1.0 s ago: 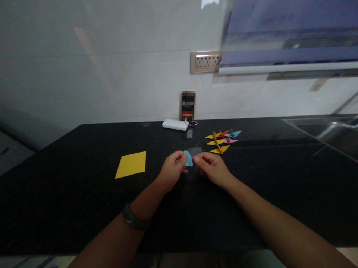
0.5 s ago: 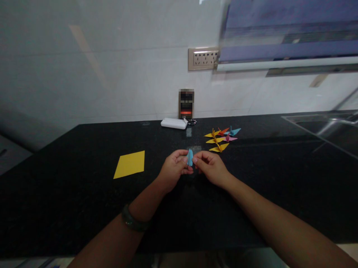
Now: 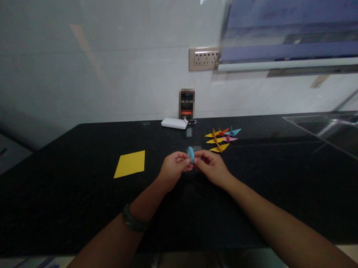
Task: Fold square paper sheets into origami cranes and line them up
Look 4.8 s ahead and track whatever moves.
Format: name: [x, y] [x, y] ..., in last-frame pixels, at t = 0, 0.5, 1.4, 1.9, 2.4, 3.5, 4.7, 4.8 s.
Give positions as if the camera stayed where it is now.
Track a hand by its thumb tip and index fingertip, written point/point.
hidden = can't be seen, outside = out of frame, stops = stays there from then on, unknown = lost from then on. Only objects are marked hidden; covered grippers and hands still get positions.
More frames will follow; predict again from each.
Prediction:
left hand: [193, 160]/[189, 159] [197, 162]/[190, 159] [190, 161]/[193, 161] [195, 164]/[189, 152] [193, 163]/[192, 166] [193, 165]/[190, 168] [193, 160]/[192, 165] [193, 159]/[192, 164]
right hand: [193, 160]/[191, 158] [194, 160]/[189, 158] [195, 160]/[193, 161] [194, 161]/[195, 161] [192, 162]/[193, 161] [192, 161]/[194, 158] [194, 166]/[189, 168] [194, 162]/[192, 162]

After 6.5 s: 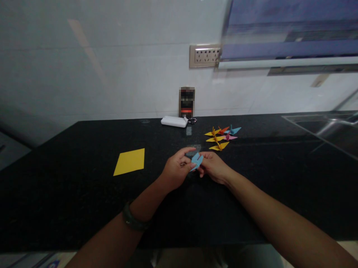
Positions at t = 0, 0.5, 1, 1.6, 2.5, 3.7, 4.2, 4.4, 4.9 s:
light blue paper crane: [196, 160] [191, 154] [191, 156] [191, 156] [190, 158] [190, 166] stops
left hand: [196, 165]/[196, 155] [193, 158]/[189, 154] [192, 157]/[191, 155] [194, 158]/[190, 157] [192, 160]/[189, 161] [194, 158]/[195, 165] [194, 160]/[195, 165] stops
right hand: [192, 159]/[196, 164] [191, 161]/[190, 160] [191, 165]/[190, 159] [192, 161]/[191, 161] [193, 160]/[195, 167] [193, 159]/[191, 157] [194, 161]/[195, 160] [196, 161]/[196, 161] [198, 163]/[196, 164]

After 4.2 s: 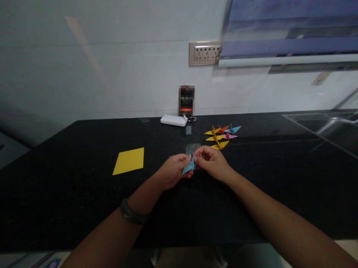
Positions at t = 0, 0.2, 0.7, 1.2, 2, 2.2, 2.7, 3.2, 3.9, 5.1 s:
light blue paper crane: [190, 165] [190, 165] [188, 164] [188, 162] [188, 162] [187, 162] [189, 162] [193, 158] [194, 155] [194, 155]
left hand: [193, 158]/[194, 163] [195, 161]/[194, 161] [195, 159]/[193, 160] [195, 158]/[193, 160] [195, 156]/[193, 160] [194, 156]/[192, 159] [196, 162]/[191, 156] [196, 162]/[186, 152] [192, 158]/[191, 163] [191, 157]/[190, 163]
right hand: [193, 159]/[194, 158] [195, 158]/[196, 158] [197, 160]/[195, 162] [195, 158]/[193, 159] [195, 158]/[193, 161] [195, 159]/[193, 161] [193, 154]/[194, 160] [194, 153]/[198, 159] [197, 148]/[200, 155] [198, 150]/[200, 155]

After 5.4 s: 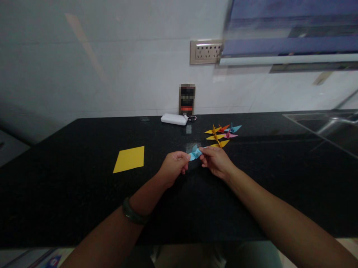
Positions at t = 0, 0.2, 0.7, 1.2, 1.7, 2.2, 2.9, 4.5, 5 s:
light blue paper crane: [195, 154] [195, 154] [195, 154] [196, 154] [196, 152] [197, 149] [242, 131] [236, 141] [236, 141]
yellow paper sheet: [130, 159] [130, 159] [130, 159] [130, 159] [130, 159] [130, 159] [130, 159] [135, 166] [176, 227]
left hand: [191, 156]/[190, 161] [191, 156]/[190, 162] [192, 156]/[190, 162] [192, 156]/[190, 162] [191, 155]/[189, 159] [193, 150]/[188, 157] [186, 153]/[183, 157] [150, 188]/[143, 169] [167, 256]/[180, 239]
right hand: [199, 149]/[202, 153] [199, 149]/[201, 153] [200, 149]/[202, 153] [200, 148]/[202, 153] [203, 146]/[207, 152] [206, 144]/[212, 149] [252, 129]/[248, 131] [234, 134]/[233, 134] [201, 195]/[201, 201]

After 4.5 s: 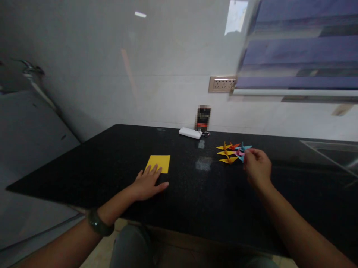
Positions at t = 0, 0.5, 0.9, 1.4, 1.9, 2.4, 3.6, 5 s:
yellow paper sheet: [158, 165] [185, 216] [192, 190] [199, 156] [199, 159] [202, 162] [203, 165] [204, 168]
left hand: [167, 184]/[163, 169] [176, 236]/[187, 228] [182, 191]/[188, 193] [190, 146]/[196, 154] [192, 149]/[200, 152] [203, 162]/[204, 158] [201, 162]/[203, 165] [206, 164]/[205, 167]
right hand: [241, 151]/[241, 151] [207, 195]/[207, 201] [199, 200]/[194, 189] [210, 156]/[204, 154] [207, 159]/[208, 161] [207, 159]/[210, 160] [204, 162]/[204, 162] [204, 162]/[204, 164]

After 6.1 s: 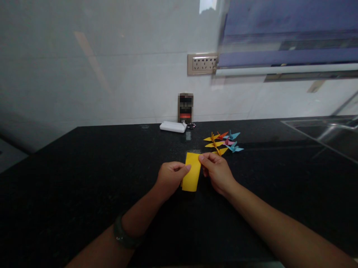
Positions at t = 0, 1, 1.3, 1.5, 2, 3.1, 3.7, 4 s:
yellow paper sheet: [191, 172] [183, 171] [189, 179] [179, 167] [183, 173] [188, 169] [191, 172] [191, 172]
left hand: [192, 167]/[191, 172] [178, 155]/[177, 158] [185, 161]/[184, 163] [173, 152]/[172, 155] [177, 156]/[176, 160] [189, 165]/[189, 165] [191, 167]/[190, 169] [191, 168]/[190, 170]
right hand: [198, 156]/[199, 161] [191, 171]/[191, 173] [189, 168]/[188, 174] [191, 171]/[190, 176] [195, 172]/[185, 163] [191, 164]/[194, 165] [193, 163]/[192, 166] [194, 163]/[193, 167]

